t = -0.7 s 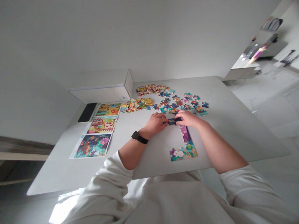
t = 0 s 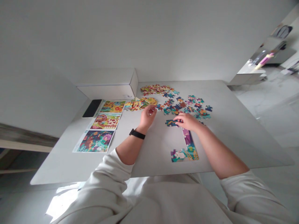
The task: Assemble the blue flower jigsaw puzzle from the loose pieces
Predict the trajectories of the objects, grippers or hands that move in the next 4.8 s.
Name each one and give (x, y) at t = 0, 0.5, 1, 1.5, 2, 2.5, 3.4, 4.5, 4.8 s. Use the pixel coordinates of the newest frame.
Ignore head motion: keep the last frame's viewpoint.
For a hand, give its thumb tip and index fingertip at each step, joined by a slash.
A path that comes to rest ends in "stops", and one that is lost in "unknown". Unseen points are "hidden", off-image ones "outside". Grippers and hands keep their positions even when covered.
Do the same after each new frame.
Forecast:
left hand: (156, 110)/(157, 107) (157, 111)/(158, 108) (185, 151)/(191, 146) (184, 153)/(191, 143) (182, 139)/(186, 131) (170, 125)/(172, 119) (167, 136)/(173, 131) (168, 136)/(173, 132) (161, 128)/(165, 125)
right hand: (176, 123)/(173, 122) (175, 125)/(171, 123) (179, 119)/(175, 119) (183, 121)/(180, 119) (186, 114)/(183, 111) (196, 105)/(195, 99) (197, 128)/(193, 126) (196, 132)/(193, 126) (203, 115)/(198, 112)

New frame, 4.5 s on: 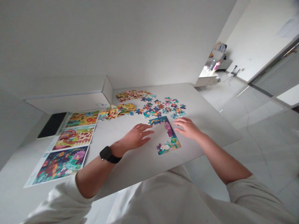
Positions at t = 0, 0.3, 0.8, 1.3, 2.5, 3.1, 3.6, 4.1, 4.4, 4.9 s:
teal and red puzzle piece: (179, 123) (179, 123) (179, 123) (178, 118) (184, 119) stops
left hand: (150, 138)/(155, 134) (143, 132)/(146, 128) (142, 132)/(145, 129) (143, 132)/(145, 129) (143, 133)/(145, 128) (143, 133)/(145, 129) (143, 133)/(145, 129) (142, 131)/(145, 126) (148, 127)/(151, 121) (151, 122)/(152, 116)
right hand: (175, 129)/(172, 125) (178, 114)/(174, 112) (179, 112)/(175, 109) (177, 124)/(175, 117) (185, 116)/(183, 113) (190, 115)/(187, 113) (176, 113)/(173, 110) (177, 113)/(177, 111) (168, 116)/(165, 110) (166, 118)/(164, 114)

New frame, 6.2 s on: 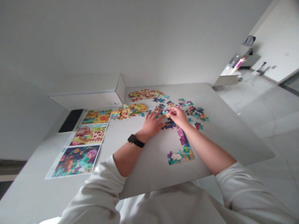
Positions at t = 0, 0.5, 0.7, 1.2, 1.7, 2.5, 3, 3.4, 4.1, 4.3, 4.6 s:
yellow flower corner puzzle piece: (168, 114) (166, 129) (161, 131) (163, 133) (164, 132) (163, 137) (154, 157) (153, 162) stops
left hand: (163, 122)/(164, 116) (166, 128)/(163, 123) (161, 132)/(157, 128) (161, 133)/(159, 130) (161, 136)/(160, 128) (162, 143)/(166, 135) (153, 163)/(157, 155) (152, 168)/(157, 161) (151, 133)/(153, 125) (153, 126)/(155, 119) (152, 126)/(153, 120)
right hand: (169, 114)/(167, 110) (166, 124)/(163, 117) (164, 127)/(162, 121) (165, 131)/(166, 131) (166, 130)/(167, 131) (168, 127)/(169, 128) (182, 141)/(178, 136) (181, 144)/(177, 138) (174, 122)/(173, 119) (175, 117)/(173, 115) (177, 117)/(174, 117)

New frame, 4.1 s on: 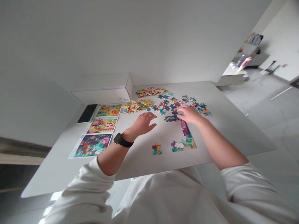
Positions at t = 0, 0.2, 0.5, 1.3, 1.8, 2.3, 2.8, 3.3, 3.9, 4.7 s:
left hand: (156, 124)/(157, 118) (158, 119)/(159, 113) (157, 119)/(158, 114) (159, 118)/(159, 112) (160, 120)/(161, 113) (160, 121)/(161, 113) (157, 118)/(157, 113) (159, 120)/(160, 114) (160, 120)/(163, 114) (160, 120)/(162, 115)

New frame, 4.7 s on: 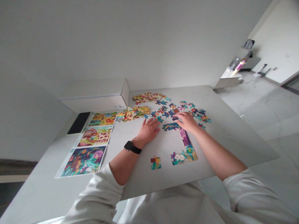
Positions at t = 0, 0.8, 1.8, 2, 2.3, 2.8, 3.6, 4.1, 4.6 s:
blue and orange puzzle piece: hidden hidden hidden hidden hidden hidden (170, 114) (166, 125) (164, 125)
right hand: (176, 120)/(173, 116) (164, 118)/(161, 114) (174, 109)/(173, 108) (173, 108)/(174, 106) (174, 107)/(174, 105) (173, 108)/(174, 105) (170, 116)/(172, 113) (165, 127)/(166, 123) (164, 126)/(167, 124)

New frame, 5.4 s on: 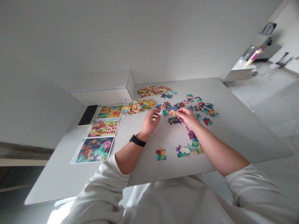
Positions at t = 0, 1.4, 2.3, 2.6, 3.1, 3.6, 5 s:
blue and orange puzzle piece: (173, 112) (163, 123) stops
left hand: (160, 116)/(160, 112) (161, 126)/(164, 123) (162, 119)/(163, 122) stops

